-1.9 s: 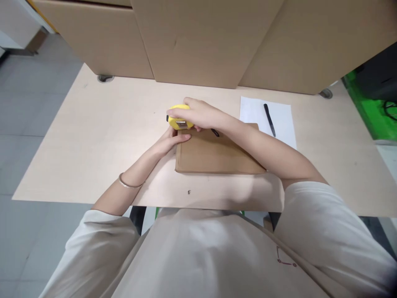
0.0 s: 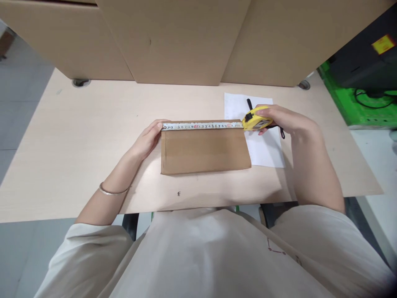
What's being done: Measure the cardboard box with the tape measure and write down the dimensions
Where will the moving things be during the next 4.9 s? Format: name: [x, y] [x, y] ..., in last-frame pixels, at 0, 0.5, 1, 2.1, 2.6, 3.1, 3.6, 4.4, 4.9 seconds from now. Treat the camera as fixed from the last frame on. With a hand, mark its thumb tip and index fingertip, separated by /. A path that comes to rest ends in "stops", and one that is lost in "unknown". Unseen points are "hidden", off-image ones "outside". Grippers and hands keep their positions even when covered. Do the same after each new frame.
small brown cardboard box: [205, 148] [206, 149] [204, 152] [205, 139] stops
yellow tape measure: [258, 119] [215, 128] [191, 131] hidden [207, 122] stops
black pen: [250, 105] [250, 105] [250, 105] [250, 105] [250, 105] [253, 110] [277, 100] [276, 99] [273, 101]
left hand: [164, 120]/[170, 124] [164, 122]/[172, 124] [160, 138]/[174, 121] [193, 174]/[182, 144] [205, 180]/[187, 153] [177, 148]/[180, 131] [183, 143]/[178, 115] stops
right hand: [250, 114]/[250, 120] [207, 138]/[210, 122] [188, 146]/[184, 122] unknown

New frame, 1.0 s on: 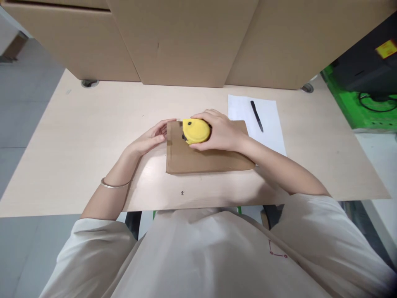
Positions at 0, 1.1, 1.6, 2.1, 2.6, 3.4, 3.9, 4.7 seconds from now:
small brown cardboard box: [208, 152] [209, 139] stops
yellow tape measure: [196, 130] hidden [212, 122] stops
black pen: [257, 116] [257, 116] [257, 116] [258, 111] [282, 101] [280, 100] [277, 102] [257, 112]
left hand: [165, 137]/[178, 121] [197, 174]/[186, 144] [209, 180]/[191, 152] [182, 147]/[185, 130] [188, 142]/[183, 115] stops

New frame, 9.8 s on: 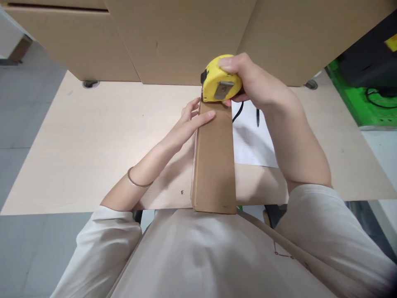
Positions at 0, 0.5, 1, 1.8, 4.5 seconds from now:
small brown cardboard box: [215, 154] [181, 152] [211, 155] [211, 157] [209, 151]
yellow tape measure: [221, 80] [260, 80] [219, 109] [201, 108] [231, 103]
left hand: [211, 110]/[207, 100] [173, 114]/[170, 105] [191, 131]/[187, 118] [188, 112]/[191, 116] [186, 191]/[178, 177]
right hand: [212, 66]/[215, 84] [255, 72]/[250, 81] [208, 95]/[213, 110] [184, 99]/[200, 111] [221, 93]/[223, 102]

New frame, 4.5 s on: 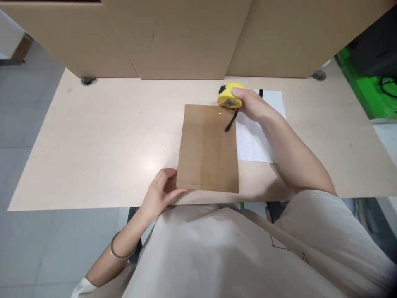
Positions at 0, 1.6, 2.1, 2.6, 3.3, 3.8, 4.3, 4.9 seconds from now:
yellow tape measure: [231, 96] [161, 115] [173, 115] [185, 114] [272, 116] hidden hidden [173, 127]
left hand: [185, 187]/[178, 174] [180, 135]/[176, 129] [176, 136]/[168, 123] [165, 116]/[174, 118] [166, 115]/[171, 120] [166, 114]/[170, 120] [166, 114]/[172, 120] [156, 110]/[174, 121]
right hand: [221, 86]/[224, 96] [138, 113]/[165, 114] unknown

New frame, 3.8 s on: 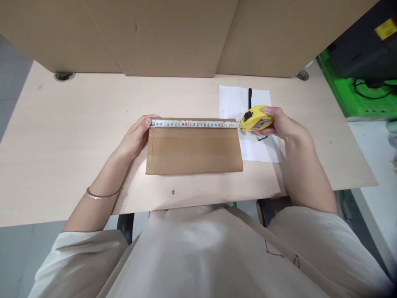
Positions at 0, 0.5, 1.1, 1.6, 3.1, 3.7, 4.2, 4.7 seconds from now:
yellow tape measure: hidden hidden [161, 129] [251, 134] [199, 121] stops
black pen: [250, 100] [250, 100] [250, 100] [250, 100] [250, 100] [258, 86] [273, 103] [272, 99]
left hand: [153, 115]/[159, 121] [153, 115]/[160, 121] [142, 111]/[163, 122] [148, 153]/[159, 119] [176, 159]/[170, 142] [168, 140]/[179, 124] [170, 142]/[181, 126] [171, 143]/[182, 126]

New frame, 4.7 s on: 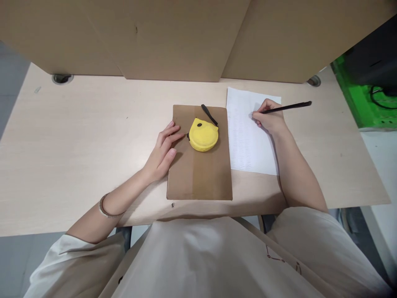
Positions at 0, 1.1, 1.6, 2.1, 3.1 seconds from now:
yellow tape measure: [203, 134] [203, 134] [203, 134] [203, 134] [235, 126]
black pen: [282, 108] [288, 109] [289, 103] [258, 107] [257, 124]
left hand: [173, 154]/[184, 135] [174, 153]/[184, 135] [173, 152]/[184, 134] [173, 151]/[185, 133] [162, 134]/[162, 124]
right hand: [244, 116]/[262, 111] [248, 116]/[262, 114] [247, 105]/[265, 112] [248, 110]/[253, 123] [210, 142]/[230, 124]

